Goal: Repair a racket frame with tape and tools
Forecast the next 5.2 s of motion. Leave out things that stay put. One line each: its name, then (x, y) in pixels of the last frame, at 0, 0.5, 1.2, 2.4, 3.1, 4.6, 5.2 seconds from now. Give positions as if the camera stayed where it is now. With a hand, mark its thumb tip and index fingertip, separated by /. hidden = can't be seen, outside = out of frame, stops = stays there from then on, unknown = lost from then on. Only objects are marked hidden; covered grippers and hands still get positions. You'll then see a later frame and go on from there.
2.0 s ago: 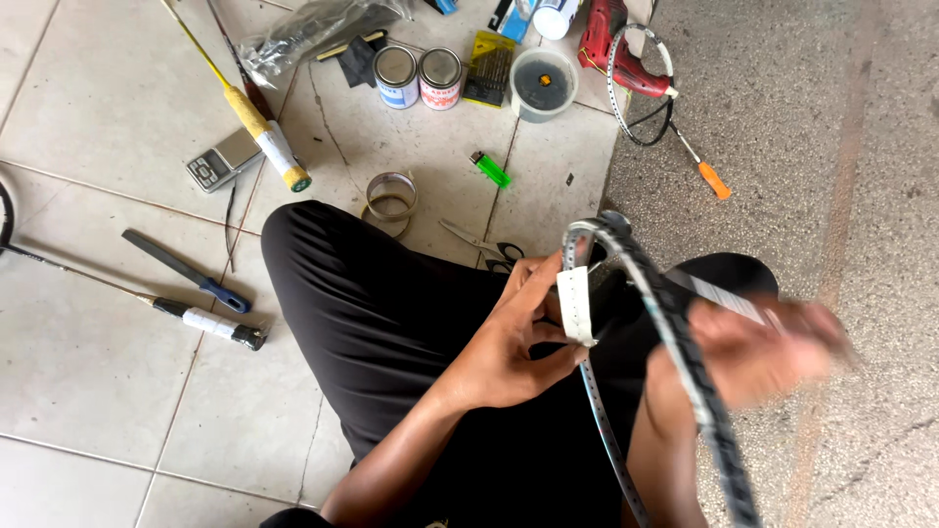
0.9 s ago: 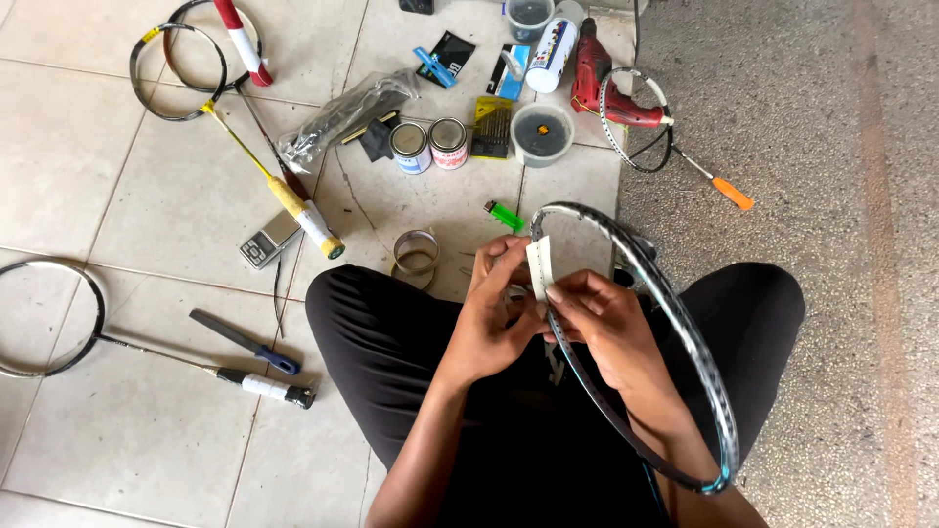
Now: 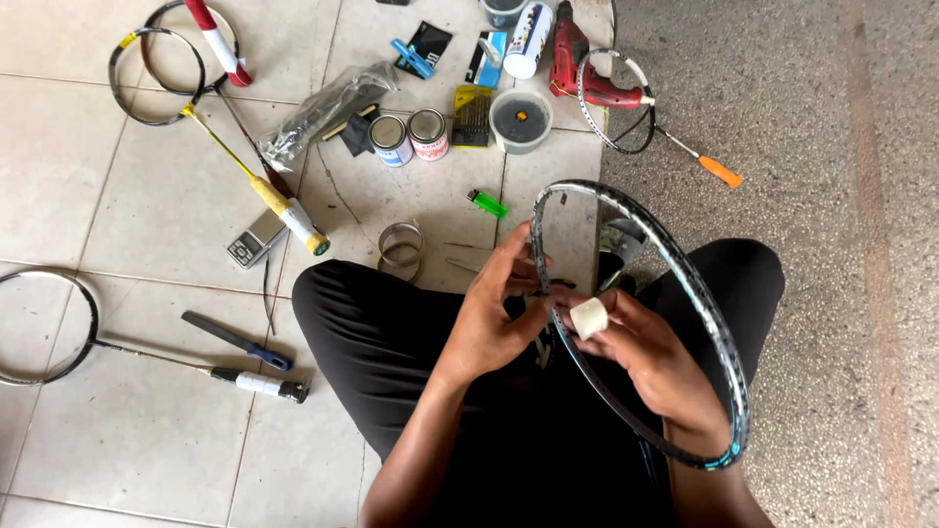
badminton racket with blue grip: (646, 436) (649, 437) (651, 436) (645, 444) (648, 447) (646, 455) (663, 378)
strip of white masking tape: (588, 317) (579, 346) (575, 345) (558, 334) (558, 331) (549, 324) (572, 304)
left hand: (547, 299)/(528, 223) (555, 346)/(563, 301) (553, 342)/(574, 315) (547, 310)/(541, 317) (546, 309)/(539, 316) (547, 308)/(536, 289) (561, 299)/(546, 295)
right hand: (591, 319)/(586, 322) (588, 346)/(588, 355) (582, 344)/(583, 354) (564, 346)/(575, 358) (564, 349)/(569, 361) (549, 333)/(561, 349) (588, 306)/(607, 300)

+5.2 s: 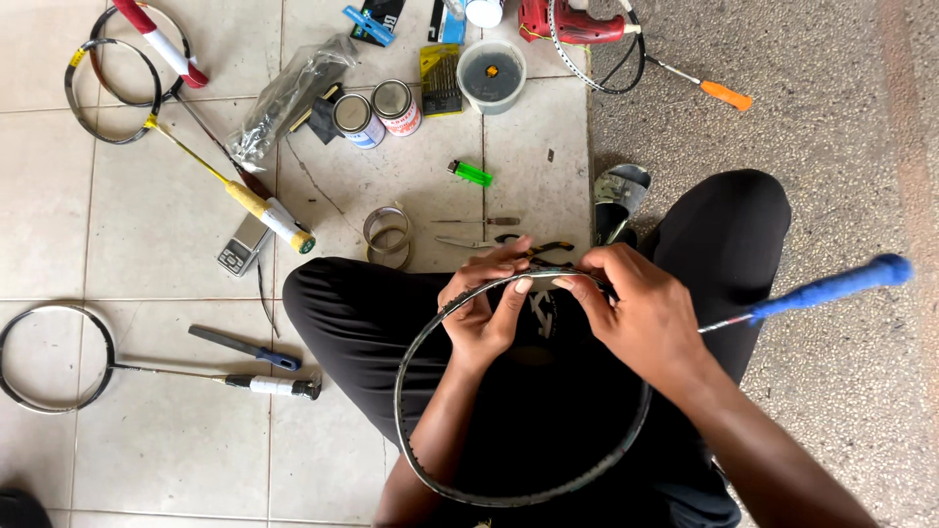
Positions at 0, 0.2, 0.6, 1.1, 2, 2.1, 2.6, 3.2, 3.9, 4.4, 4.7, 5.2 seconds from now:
badminton racket with blue grip: (648, 349) (621, 334) (622, 320) (632, 327) (636, 347) (638, 346) (627, 347) (626, 340) (620, 293) (604, 293) (611, 236) (522, 100)
strip of white masking tape: (544, 280) (540, 280) (540, 291) (543, 324) (536, 359) (538, 357) (531, 363) (543, 348) (580, 214) (581, 212) (585, 185) (536, 98)
green lighter: (469, 173) (469, 173) (469, 173) (469, 173) (469, 173) (469, 173) (469, 173) (469, 173) (469, 173) (469, 173) (469, 173) (501, 193)
left hand: (531, 277)/(514, 275) (523, 275)/(507, 275) (458, 273)/(460, 237) (513, 324)/(521, 323) (527, 369)/(527, 360) (528, 369)/(528, 358) (529, 369)/(524, 339) (519, 351)/(529, 338) (352, 234)/(336, 211) (406, 212)/(421, 191) (426, 211)/(425, 216) (426, 144)/(413, 140)
right hand: (564, 279)/(584, 270) (552, 276)/(581, 268) (572, 279)/(576, 287) (563, 313)/(569, 319) (566, 359)/(548, 360) (567, 359)/(560, 361) (547, 369)/(536, 344) (574, 352)/(564, 337) (615, 250)/(605, 235) (622, 247)/(614, 228) (624, 208)/(623, 185) (437, 193)/(442, 170)

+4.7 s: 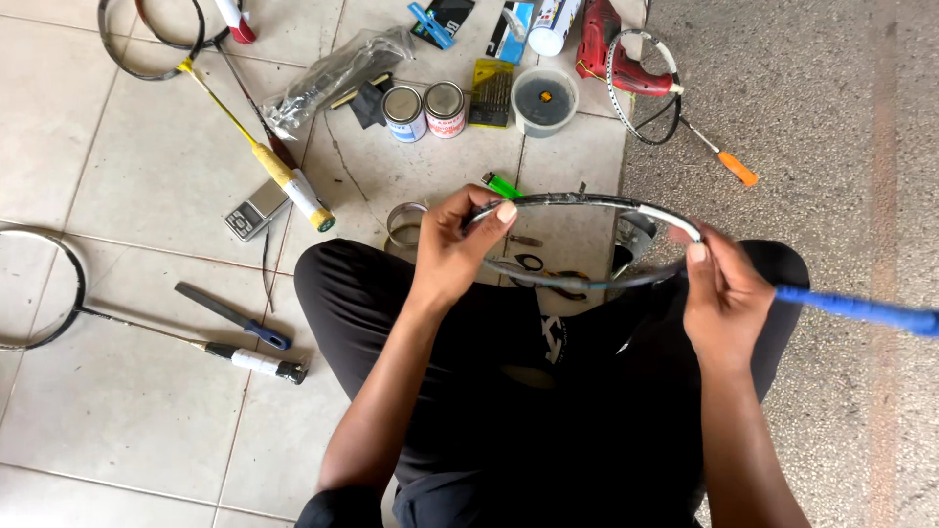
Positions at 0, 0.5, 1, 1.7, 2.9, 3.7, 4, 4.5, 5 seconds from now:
badminton racket with blue grip: (687, 273) (623, 127) (674, 94) (813, 231) (821, 262) (825, 266) (822, 265) (820, 264) (815, 262)
strip of white masking tape: (671, 220) (638, 128) (551, 108) (749, 308) (724, 328) stops
green lighter: (502, 186) (533, 212) (568, 242) (662, 360) (572, 344) stops
left hand: (510, 212)/(503, 217) (514, 148)/(499, 141) (522, 163)/(506, 159) (588, 178)/(591, 162) (596, 202)/(601, 177) (590, 208)/(596, 182) stops
right hand: (695, 249)/(695, 228) (484, 199)/(493, 178) (573, 236)/(558, 225) (697, 308)/(688, 308) (614, 329)/(584, 342) stops

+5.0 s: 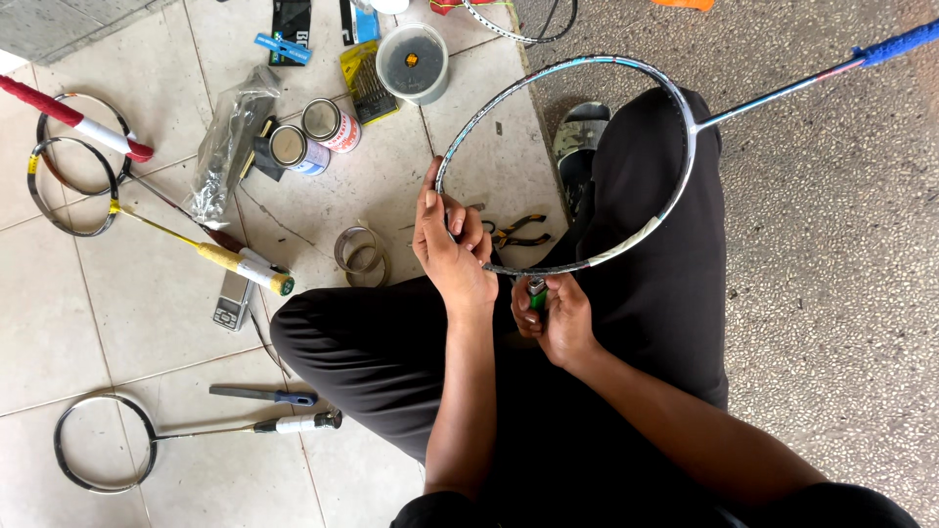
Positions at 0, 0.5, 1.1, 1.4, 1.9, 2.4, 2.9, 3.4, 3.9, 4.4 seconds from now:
badminton racket with blue grip: (694, 128) (695, 128) (692, 128) (690, 130) (688, 130) (686, 89) outside outside outside outside
strip of white masking tape: (625, 243) (626, 243) (625, 243) (625, 244) (624, 246) (612, 213) (502, 20) (484, 33) (468, 35) (468, 38)
green lighter: (537, 295) (536, 295) (536, 295) (537, 298) (536, 297) (529, 279) (474, 164) (460, 159) stops
left hand: (431, 194)/(434, 163) (431, 194)/(434, 163) (432, 195)/(435, 164) (435, 199)/(436, 168) (433, 201)/(437, 172) (403, 164)/(416, 134) (264, 82)/(264, 41) (310, 90)/(307, 60) stops
right hand: (547, 279)/(525, 303) (545, 279)/(522, 304) (546, 279)/(523, 302) (547, 282)/(525, 306) (545, 280)/(523, 305) (538, 260)/(514, 289) (476, 136)/(460, 171) (459, 131)/(443, 163) stops

